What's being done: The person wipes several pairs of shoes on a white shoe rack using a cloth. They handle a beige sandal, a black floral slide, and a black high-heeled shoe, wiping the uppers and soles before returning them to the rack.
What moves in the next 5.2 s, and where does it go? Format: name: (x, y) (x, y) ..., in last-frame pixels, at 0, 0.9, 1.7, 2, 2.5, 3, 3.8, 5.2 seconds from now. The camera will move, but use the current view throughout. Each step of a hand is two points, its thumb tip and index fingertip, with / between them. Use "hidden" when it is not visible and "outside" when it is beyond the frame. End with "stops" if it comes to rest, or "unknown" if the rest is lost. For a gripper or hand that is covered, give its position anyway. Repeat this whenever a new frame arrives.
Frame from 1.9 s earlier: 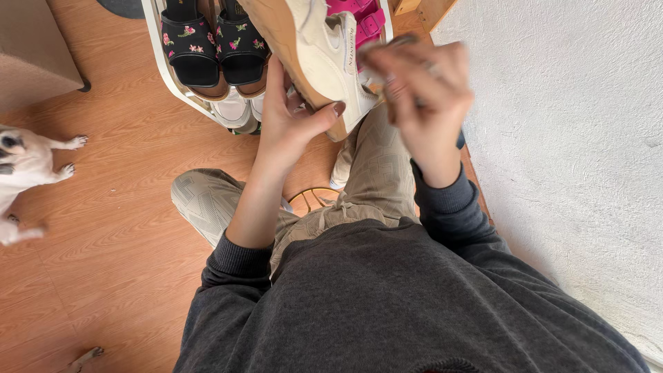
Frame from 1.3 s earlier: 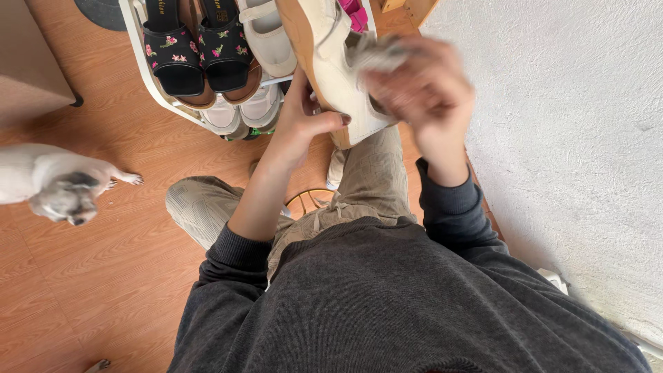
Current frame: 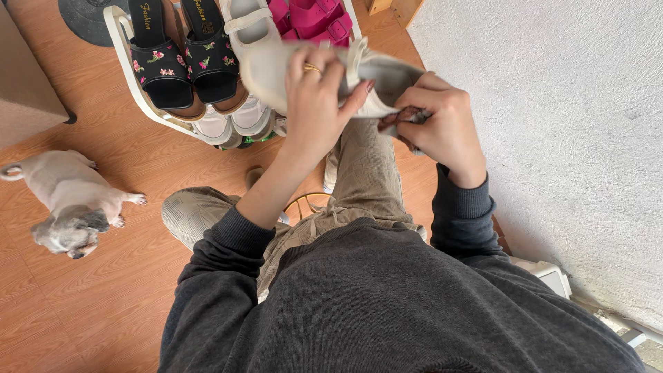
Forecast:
beige double-strap shoe: (347, 81) (337, 89) (332, 110) (323, 95) (327, 93) (353, 55) (331, 59) (300, 95)
brown and white striped cloth: (402, 122) (373, 76) (376, 91) (363, 104) (375, 88) (380, 98) (355, 123) (343, 61)
left hand: (364, 86)/(341, 68) (322, 68)/(325, 42) (340, 73)/(337, 113) (358, 99)/(348, 113) (345, 90)/(327, 77) (369, 107)/(373, 92) (264, 67)/(310, 28) (340, 135)/(340, 117)
right hand: (401, 121)/(398, 110) (378, 98)/(385, 68) (366, 116)/(374, 72) (332, 128)/(355, 89) (358, 98)/(378, 79) (367, 94)/(392, 90) (334, 121)/(359, 112) (353, 91)/(339, 79)

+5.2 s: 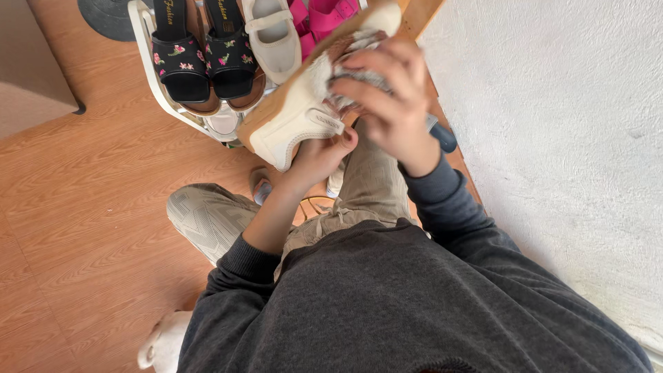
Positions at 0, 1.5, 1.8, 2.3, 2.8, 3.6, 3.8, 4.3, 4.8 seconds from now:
beige double-strap shoe: (311, 95) (309, 82) (317, 75) (293, 74) (257, 65) (286, 51) (285, 52) (308, 65) (239, 64)
brown and white striped cloth: (357, 64) (363, 55) (398, 31) (349, 34) (303, 146) (304, 111) (342, 65) (388, 32) (286, 153)
left hand: (348, 137)/(349, 120) (338, 148)/(335, 83) (311, 134)/(306, 60) (247, 100)/(277, 57) (200, 82)/(233, 48) (231, 70)/(267, 22) (238, 76)/(273, 36) (251, 86)/(291, 47) (153, 85)/(197, 32)
right hand: (365, 95)/(352, 82) (371, 76)/(357, 63) (409, 39)/(405, 11) (356, 52)/(360, 30) (316, 149)/(309, 139) (314, 130)/(313, 111) (341, 84)/(341, 63) (379, 40)/(386, 22) (294, 168)/(290, 160)

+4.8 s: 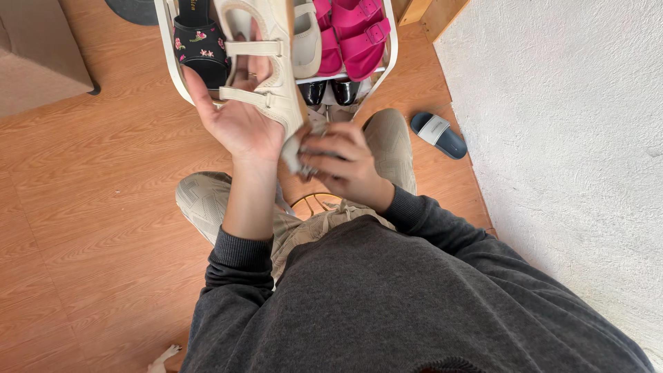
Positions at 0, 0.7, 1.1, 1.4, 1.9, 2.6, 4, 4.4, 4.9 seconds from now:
beige double-strap shoe: (264, 60) (312, 85) (305, 102) (302, 115) (289, 116) (304, 105) (415, 93) (378, 106) (308, 111)
brown and white striped cloth: (302, 150) (380, 27) (355, 56) (358, 60) (329, 92) (321, 78) (434, 117) (430, 69) (323, 145)
left hand: (181, 75)/(227, 27) (327, 120)/(329, 69) (354, 142)/(347, 116) (358, 145)/(347, 105) (349, 131)/(350, 113) (327, 146)/(328, 139) (380, 90)/(430, 87) (346, 107)/(379, 87) (262, 102)/(305, 86)
right hand: (308, 166)/(306, 158) (392, 47)/(388, 29) (372, 81)/(354, 62) (369, 84)/(357, 62) (339, 109)/(329, 93) (328, 100)/(327, 62) (435, 132)/(438, 118) (428, 86)/(437, 61) (333, 152)/(321, 139)

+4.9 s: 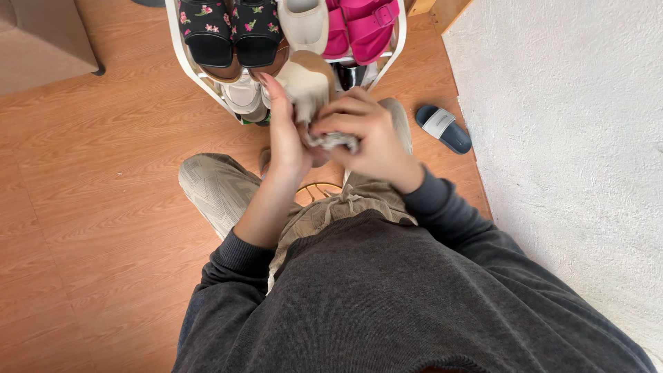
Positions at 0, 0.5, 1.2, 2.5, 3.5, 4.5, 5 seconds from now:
beige double-strap shoe: (308, 95) (294, 118) (293, 116) (290, 103) (311, 121) (316, 72) (311, 83)
brown and white striped cloth: (321, 130) (307, 99) (323, 84) (369, 69) (352, 101) (365, 81) (383, 22)
left hand: (261, 83)/(306, 70) (226, 78)/(285, 78) (285, 108)/(291, 126) (320, 136)/(295, 154) (340, 206)/(329, 199) (293, 116)/(307, 73) (319, 142)/(328, 90)
right hand: (331, 137)/(320, 123) (332, 111)/(311, 106) (334, 93)/(326, 71) (373, 81)/(370, 65) (325, 94)/(334, 69) (359, 72)/(395, 31) (388, 36)/outside

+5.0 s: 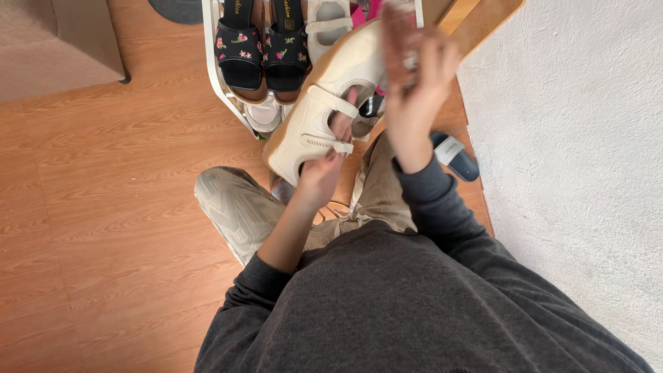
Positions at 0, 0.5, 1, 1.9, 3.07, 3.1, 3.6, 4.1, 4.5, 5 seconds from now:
beige double-strap shoe: (329, 102) (319, 109) (295, 128) (326, 78) (375, 11) (373, 11) (374, 4) stops
brown and white striped cloth: (399, 50) (392, 55) (359, 134) (358, 147) (368, 43) (370, 43) (348, 103) (334, 123) (326, 119) (307, 157)
black floral slide: (287, 46) (287, 46) (287, 46) (287, 46) (287, 46) (287, 46) (284, 41) (276, 41) (259, 67) (246, 146)
left hand: (333, 156)/(343, 108) (310, 141)/(329, 105) (302, 128)/(312, 124) (339, 106)/(341, 76) (311, 123)/(320, 106) (310, 122)/(317, 105) (280, 88)/(283, 89) (268, 83)/(271, 91) (249, 78)/(240, 91) (278, 114)/(261, 118)
right hand: (403, 62)/(410, 27) (400, 73)/(389, 40) (363, 151)/(353, 109) (349, 160)/(354, 137) (362, 49)/(368, 19) (362, 48)/(370, 18) (353, 95)/(357, 83) (335, 116)/(336, 96) (322, 116)/(326, 80) (311, 168)/(287, 142)

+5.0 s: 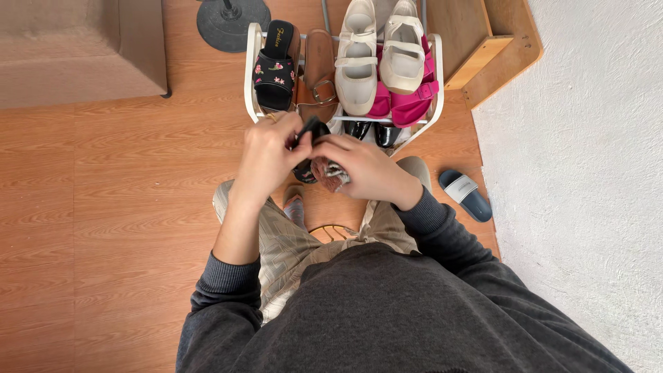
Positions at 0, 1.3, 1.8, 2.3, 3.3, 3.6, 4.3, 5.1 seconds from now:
brown and white striped cloth: (330, 174) (406, 102) (377, 119) (398, 105) (388, 132) (399, 103) (388, 123) (392, 111)
black floral slide: (309, 150) (326, 131) (327, 139) (318, 124) (322, 127) (320, 122) (328, 126) (325, 126)
left hand: (310, 133)/(295, 135) (328, 177)/(330, 128) (348, 179)/(337, 130) (345, 162)/(325, 118) (355, 168)/(342, 128) (348, 164)/(332, 120) (354, 163)/(342, 128) (345, 162)/(332, 125)
right hand: (332, 185)/(315, 158) (390, 110)/(419, 85) (386, 123)/(380, 109) (410, 102)/(406, 87) (376, 124)/(387, 117) (408, 96)/(414, 93) (373, 117)/(389, 107) (394, 103)/(407, 97)

